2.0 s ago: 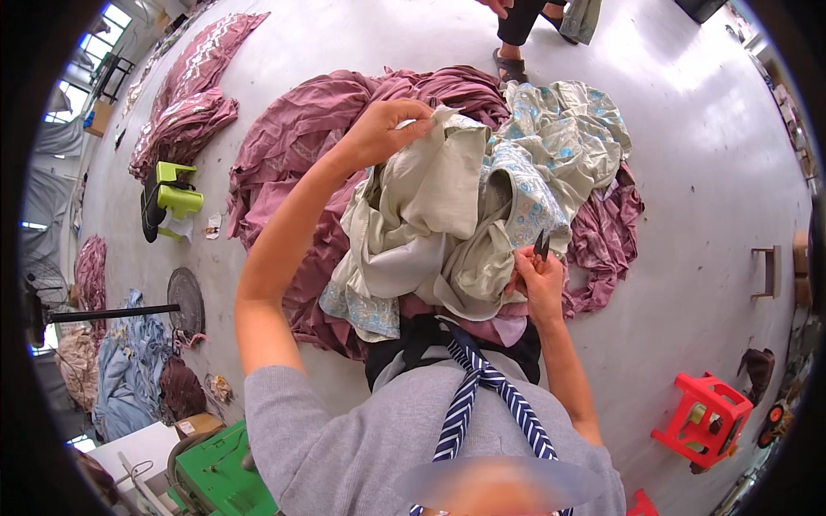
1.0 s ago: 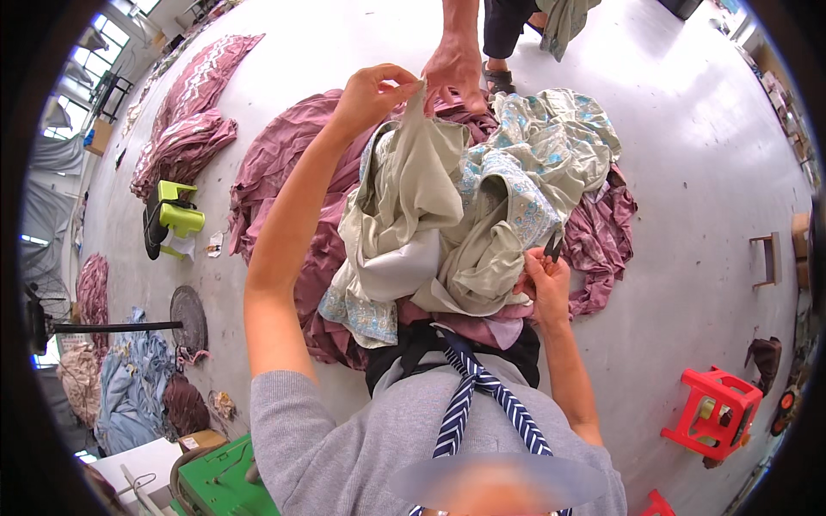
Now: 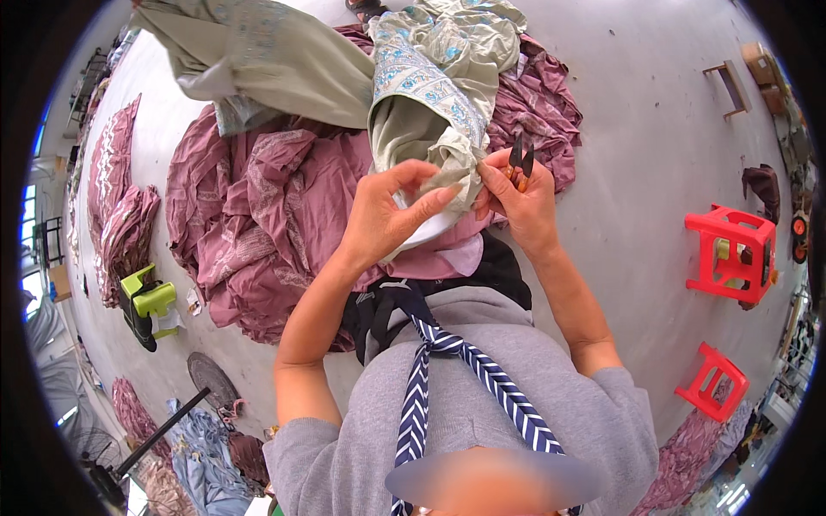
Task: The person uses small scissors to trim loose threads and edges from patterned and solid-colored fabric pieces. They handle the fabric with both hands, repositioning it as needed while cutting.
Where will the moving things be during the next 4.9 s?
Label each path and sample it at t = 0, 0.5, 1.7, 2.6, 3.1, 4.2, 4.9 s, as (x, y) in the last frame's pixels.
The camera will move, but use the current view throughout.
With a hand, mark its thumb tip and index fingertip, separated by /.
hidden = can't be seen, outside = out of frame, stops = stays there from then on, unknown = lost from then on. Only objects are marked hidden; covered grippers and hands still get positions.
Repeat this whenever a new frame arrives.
small thread scissors with orange handles: (520, 165) (491, 185) (489, 196) (503, 225) (486, 243) (483, 243) (472, 236)
pale green fabric with blue floral border: (430, 106) (423, 128) (420, 147) stops
left hand: (448, 194)/(440, 178) (437, 204)/(440, 195) (423, 220)/(429, 211) (454, 218)/(450, 205) (454, 219)/(450, 205) (452, 223)/(451, 207) (451, 226)/(449, 208)
right hand: (483, 168)/(480, 172) (462, 186)/(462, 191) (466, 204)/(465, 199) (505, 212)/(486, 230) (492, 221)/(475, 259) (488, 221)/(476, 258) (476, 228)/(471, 256)

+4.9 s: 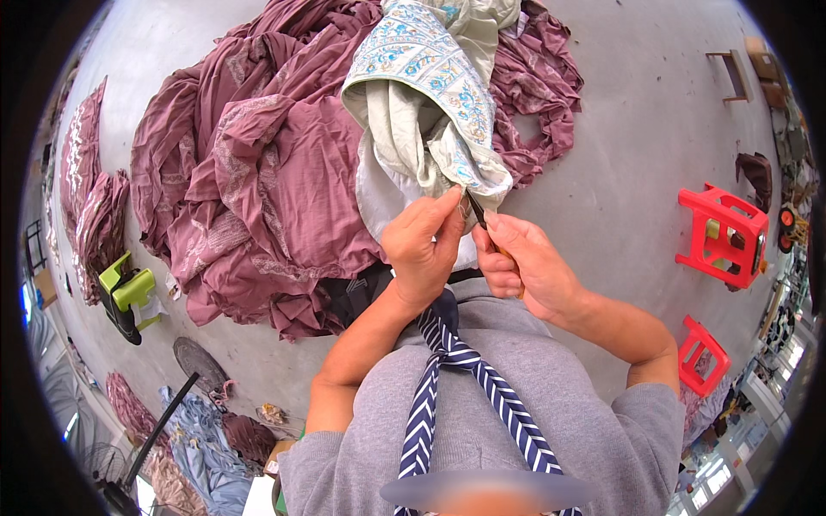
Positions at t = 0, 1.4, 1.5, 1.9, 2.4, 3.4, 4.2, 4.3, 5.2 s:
small thread scissors with orange handles: (485, 224) (504, 189) (506, 190) (523, 183) (503, 230) (484, 200) (530, 172) (498, 192) (521, 186)
left hand: (457, 208)/(456, 188) (451, 199)/(445, 191) (453, 200)/(447, 189) (462, 196)/(462, 185) (457, 200)/(455, 185) (462, 205)/(458, 186) (462, 206)/(459, 191) (467, 207)/(463, 196) (467, 194)/(472, 191)
right hand: (491, 216)/(484, 248) (480, 190)/(484, 191) (484, 188)/(490, 188) (522, 180)/(505, 198) (509, 202)/(493, 248) (490, 213)/(490, 222) (502, 196)/(510, 167) (498, 202)/(499, 171) (501, 185)/(505, 182)

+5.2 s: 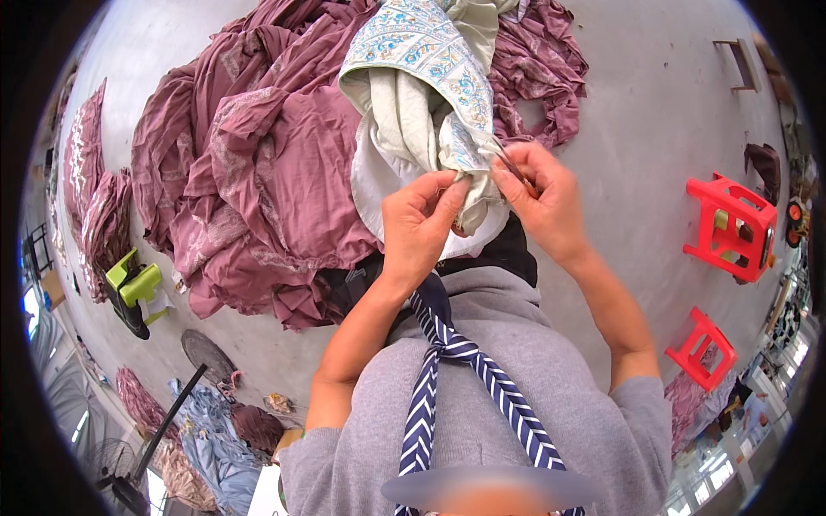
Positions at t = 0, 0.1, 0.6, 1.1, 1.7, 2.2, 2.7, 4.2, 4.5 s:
small thread scissors with orange handles: (519, 174) (525, 167) (498, 203) (494, 197) (486, 187) (497, 165) (553, 139) (503, 189) (499, 185)
right hand: (498, 173)/(503, 170) (516, 174)/(509, 179) (506, 186)/(497, 230) (506, 186)/(498, 229) (503, 188)/(501, 226) (491, 179)/(498, 164) (504, 158)/(509, 148) (513, 170)/(510, 221) (509, 169)/(509, 220)

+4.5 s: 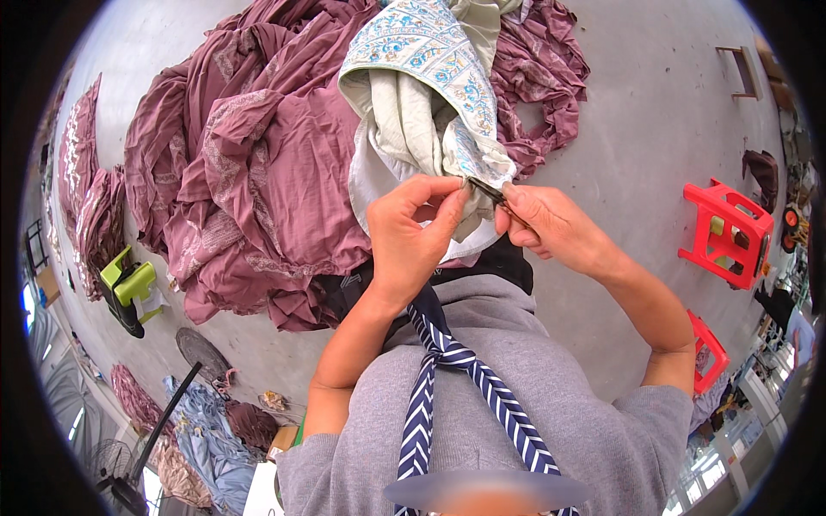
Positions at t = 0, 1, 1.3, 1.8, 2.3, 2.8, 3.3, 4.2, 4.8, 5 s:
small thread scissors with orange handles: (499, 200) (498, 188) (515, 178) (514, 165) (506, 204) (496, 197) (496, 195) (519, 169) (520, 181) (531, 176)
right hand: (510, 185)/(508, 235) (492, 193)/(498, 179) (488, 189)/(493, 186) (488, 183)/(493, 185) (516, 189)/(512, 236) (509, 186)/(510, 229) (508, 185)/(512, 229) (485, 176)/(493, 177) (493, 180)/(496, 184) (502, 181)/(503, 186)

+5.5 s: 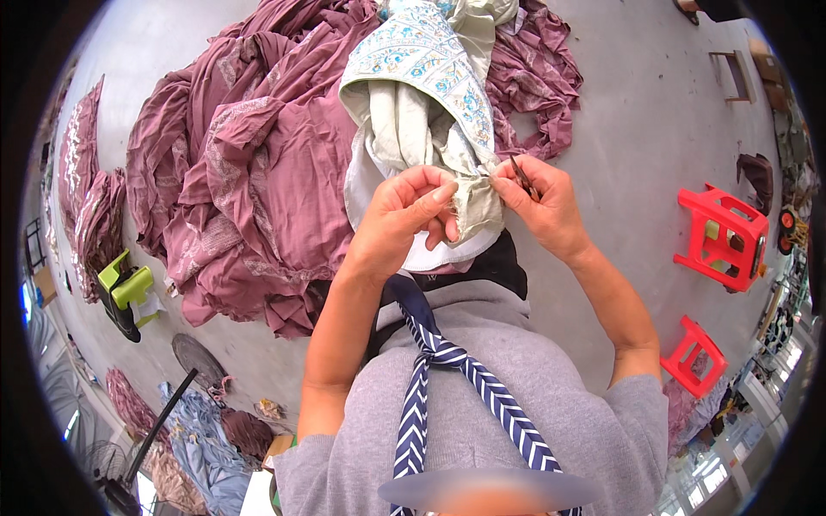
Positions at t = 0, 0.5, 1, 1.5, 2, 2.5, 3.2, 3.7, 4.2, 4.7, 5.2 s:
small thread scissors with orange handles: (525, 181) (528, 157) (533, 156) (537, 165) (532, 169) (517, 193) (517, 197) (495, 188) (486, 214) stops
left hand: (446, 183)/(455, 189) (427, 165)/(435, 177) (410, 169)/(414, 170) (425, 170)/(429, 181) (423, 158)/(426, 167) (438, 211)/(421, 187) (438, 197)/(435, 189) (446, 200)/(446, 193) (447, 199)/(442, 188) stops
right hand: (494, 181)/(494, 184) (503, 159)/(494, 164) (506, 162)/(503, 169) (512, 164)/(511, 171) (508, 167)/(507, 174) (492, 184)/(496, 188) (489, 191)/(495, 188) (476, 195)/(483, 183) (496, 199)/(482, 239) (492, 196)/(481, 237) (490, 194)/(482, 238)

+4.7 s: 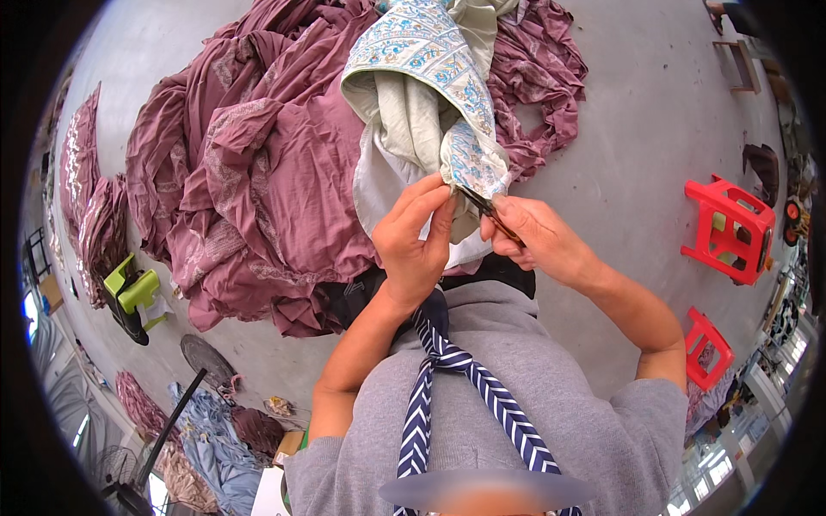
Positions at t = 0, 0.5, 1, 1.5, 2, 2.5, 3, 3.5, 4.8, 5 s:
small thread scissors with orange handles: (490, 212) (490, 212) (477, 199) (510, 191) (499, 204) (495, 198) (495, 211) (482, 202) (505, 174) (525, 164)
left hand: (452, 199)/(450, 188) (448, 199)/(445, 187) (448, 201)/(447, 189) (457, 205)/(455, 193) (464, 197)/(467, 186) (462, 204)/(459, 186) (459, 202)/(457, 183) (458, 202)/(456, 185) (430, 163)/(436, 169) (433, 158)/(437, 166)
right hand: (499, 197)/(488, 239) (497, 196)/(490, 241) (485, 206)/(488, 228) (487, 201)/(504, 171) (488, 202)/(490, 194) (513, 200)/(496, 221) (506, 200)/(495, 239) (494, 202)/(493, 238) (492, 178)/(493, 160) (501, 171)/(505, 158)

